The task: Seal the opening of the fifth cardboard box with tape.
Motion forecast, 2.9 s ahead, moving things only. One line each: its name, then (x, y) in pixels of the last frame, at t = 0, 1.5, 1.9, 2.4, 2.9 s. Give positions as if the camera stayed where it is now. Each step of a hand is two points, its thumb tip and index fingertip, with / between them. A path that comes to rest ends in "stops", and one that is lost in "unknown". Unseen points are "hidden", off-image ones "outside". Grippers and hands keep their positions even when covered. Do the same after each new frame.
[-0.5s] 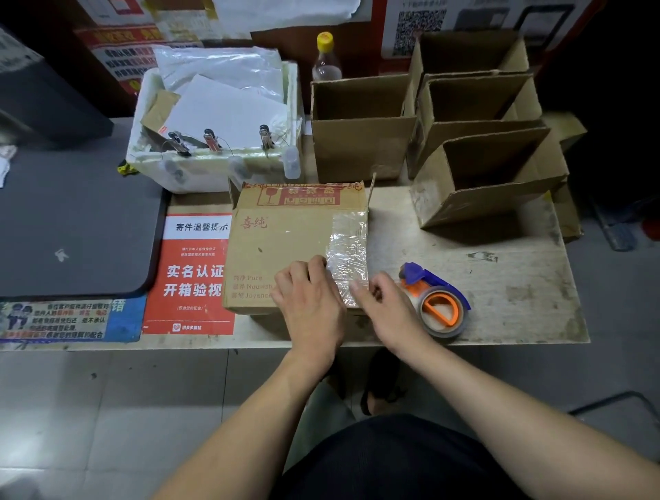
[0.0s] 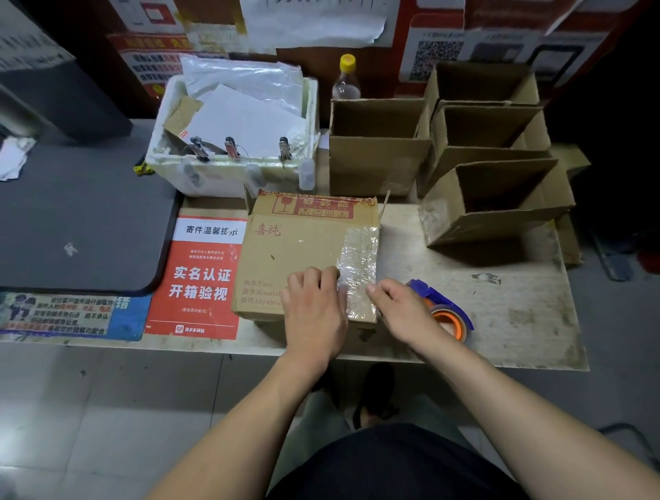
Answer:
brown cardboard box with red print: (309, 258) (335, 234) (347, 244) (378, 211) (391, 197)
left hand: (340, 286)/(332, 281) (270, 294)/(257, 277) (293, 308)/(278, 268) (330, 269)/(320, 230) (344, 252)/(328, 212)
right hand: (368, 283)/(381, 306) (404, 285)/(400, 270) (400, 308)/(413, 274) (417, 265)/(438, 235) (439, 266)/(452, 231)

